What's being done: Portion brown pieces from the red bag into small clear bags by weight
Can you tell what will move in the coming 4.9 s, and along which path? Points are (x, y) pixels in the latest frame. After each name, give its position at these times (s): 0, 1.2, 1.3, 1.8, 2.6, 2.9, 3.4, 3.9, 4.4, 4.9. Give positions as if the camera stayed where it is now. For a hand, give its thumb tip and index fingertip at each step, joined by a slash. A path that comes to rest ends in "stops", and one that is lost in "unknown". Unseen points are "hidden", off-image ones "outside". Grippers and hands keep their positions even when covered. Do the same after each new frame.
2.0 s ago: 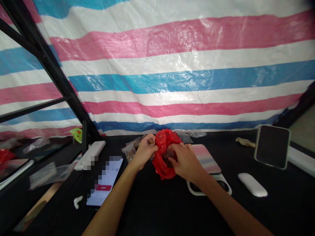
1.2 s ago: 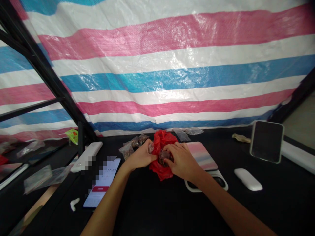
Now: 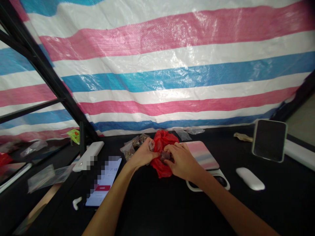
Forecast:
small clear zip bag of brown pieces: (151, 146) (151, 145) (152, 145) (155, 146) (152, 149) (153, 150) (151, 147) (157, 146) (159, 148) (155, 146)
small clear plastic scoop cup: (166, 156) (167, 153) (167, 154) (169, 152) (169, 152) (168, 153) (165, 151) (168, 142) (165, 143) (170, 146)
left hand: (160, 155)/(156, 146) (159, 151)/(156, 144) (160, 152)/(157, 145) (165, 152)/(161, 144) (162, 149)/(156, 146) (163, 154)/(161, 146) (162, 146)/(159, 145) (165, 146)/(162, 144) (168, 148)/(165, 145) (163, 145)/(160, 142)
right hand: (166, 160)/(165, 155) (168, 157)/(167, 153) (168, 157)/(167, 152) (168, 156)/(168, 152) (175, 155)/(169, 149) (174, 157)/(168, 154) (171, 155)/(166, 151) (169, 146)/(166, 140) (170, 146)/(164, 137) (173, 147)/(168, 141)

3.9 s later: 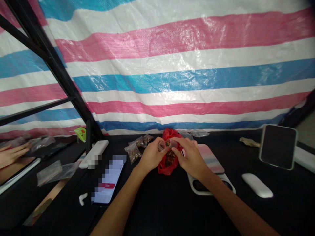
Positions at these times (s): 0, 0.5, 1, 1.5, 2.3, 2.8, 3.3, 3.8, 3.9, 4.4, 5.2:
small clear zip bag of brown pieces: (161, 147) (163, 149) (160, 147) (148, 142) (147, 161) (162, 149) (162, 147) (167, 149) (167, 150) (188, 148) (199, 160)
small clear plastic scoop cup: (172, 144) (169, 144) (174, 147) (174, 147) (174, 146) (175, 146) (176, 149) (178, 151) (177, 151) (173, 152) (173, 152)
left hand: (169, 147)/(166, 145) (173, 149)/(169, 146) (167, 146)/(164, 143) (155, 147)/(153, 142) (144, 173)/(148, 164) (168, 151)/(166, 148) (167, 146)/(165, 141) (180, 155)/(169, 140) (181, 156)/(168, 139) (171, 152)/(168, 139) (162, 147)/(159, 138)
right hand: (173, 148)/(170, 142) (174, 147)/(169, 138) (177, 149)/(172, 143) (178, 149)/(172, 143) (178, 148)/(173, 142) (179, 148)/(174, 142) (176, 151)/(169, 141) (171, 152)/(169, 148) (172, 152)/(169, 153) (192, 138)/(191, 137) (196, 141)/(200, 149)

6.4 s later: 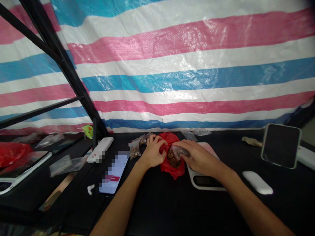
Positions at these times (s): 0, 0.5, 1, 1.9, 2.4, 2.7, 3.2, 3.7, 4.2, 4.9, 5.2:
small clear zip bag of brown pieces: (178, 152) (189, 149) (201, 153) (198, 151) (177, 145) (170, 146) (161, 139) (158, 139) (167, 147) (170, 143) (187, 143)
small clear plastic scoop cup: (175, 148) (175, 148) (175, 148) (175, 148) (173, 151) (172, 153) (171, 155) (172, 148) (174, 140) (172, 151) (172, 156)
left hand: (163, 151)/(168, 146) (166, 150)/(168, 147) (168, 149)/(172, 145) (166, 144)/(170, 145) (180, 155)/(175, 139) (170, 143)/(170, 142) (161, 136)/(163, 140) (159, 137)/(160, 136) (172, 148)/(172, 139) (172, 145)/(170, 134) (172, 144)/(170, 134)
right hand: (182, 154)/(172, 145) (189, 151)/(180, 146) (205, 139)/(197, 138) (201, 155)/(189, 145) (180, 145)/(181, 136) (178, 146)/(173, 137) (175, 158)/(170, 154) (175, 150)/(171, 146) (184, 142)/(175, 137) (171, 152)/(171, 137) (190, 147)/(181, 139)

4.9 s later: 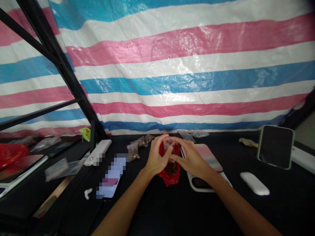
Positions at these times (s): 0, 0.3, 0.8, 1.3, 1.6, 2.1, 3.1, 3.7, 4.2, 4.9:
small clear zip bag of brown pieces: (169, 145) (185, 145) (197, 154) (197, 154) (197, 154) (199, 154) (173, 159) (192, 153) stops
left hand: (170, 147)/(168, 136) (170, 146)/(168, 136) (167, 144)/(168, 140) (163, 143)/(167, 141) (163, 143)/(167, 143) (162, 143)/(166, 143) (160, 142)/(164, 142) (159, 142)/(164, 143) (157, 142)/(162, 142) (162, 155)/(162, 157)
right hand: (170, 154)/(169, 139) (189, 149)/(179, 141) (202, 145)/(190, 141) (203, 148)/(192, 141) (200, 149)/(190, 143) (207, 161)/(195, 144) (180, 162)/(170, 152) (199, 158)/(190, 140) (201, 158)/(192, 141) (204, 154)/(196, 140)

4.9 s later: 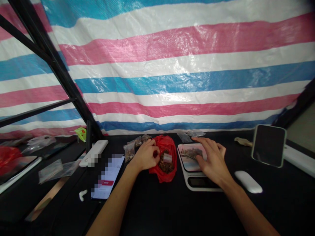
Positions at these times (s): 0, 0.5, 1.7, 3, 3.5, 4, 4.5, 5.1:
small clear zip bag of brown pieces: (191, 153) (189, 152) (171, 158) (193, 155) (191, 151) (189, 152) (168, 148) (169, 151)
left hand: (159, 155)/(159, 157) (157, 155)/(159, 156) (158, 154)/(158, 156) (154, 145)/(158, 149) (156, 146)/(159, 150) (174, 152)/(172, 151) (167, 142)/(169, 140) (169, 146)/(170, 145)
right hand: (200, 154)/(192, 140) (195, 155)/(187, 145) (182, 160)/(170, 154) (201, 152)/(193, 142) (194, 156)/(188, 141) (189, 153)/(186, 140) (173, 145)/(171, 136) (175, 145)/(174, 147)

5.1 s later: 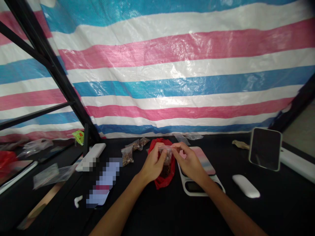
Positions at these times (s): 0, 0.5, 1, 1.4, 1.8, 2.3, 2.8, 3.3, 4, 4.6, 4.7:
small clear zip bag of brown pieces: (167, 155) (167, 157) (169, 156) (168, 156) (136, 142) (135, 146) stops
white digital scale with steel plate: (199, 171) (199, 171) (199, 171) (199, 171) (199, 171) (199, 171) (199, 171) (199, 171) (200, 177) stops
empty small clear zip bag: (182, 139) (182, 139) (182, 139) (182, 139) (182, 139) (182, 139) (182, 139) (182, 139) (179, 142) (176, 143) (174, 137)
left hand: (166, 150)/(167, 149) (167, 151)/(169, 151) (168, 150)/(169, 151) (163, 147)/(163, 152) (134, 144)/(134, 138) (152, 149)/(152, 147) (143, 145)/(140, 141) (144, 147)/(141, 141) (152, 144)/(154, 144) (159, 149)/(161, 150) (163, 151)/(165, 148)
right hand: (173, 149)/(171, 151) (172, 150)/(171, 154) (172, 150)/(171, 153) (172, 151)/(169, 149) (183, 143)/(180, 139) (192, 140)/(187, 138) (189, 139)/(186, 140) (183, 143)/(182, 147) (182, 144)/(182, 151) (182, 144)/(179, 146) (185, 142)/(178, 141)

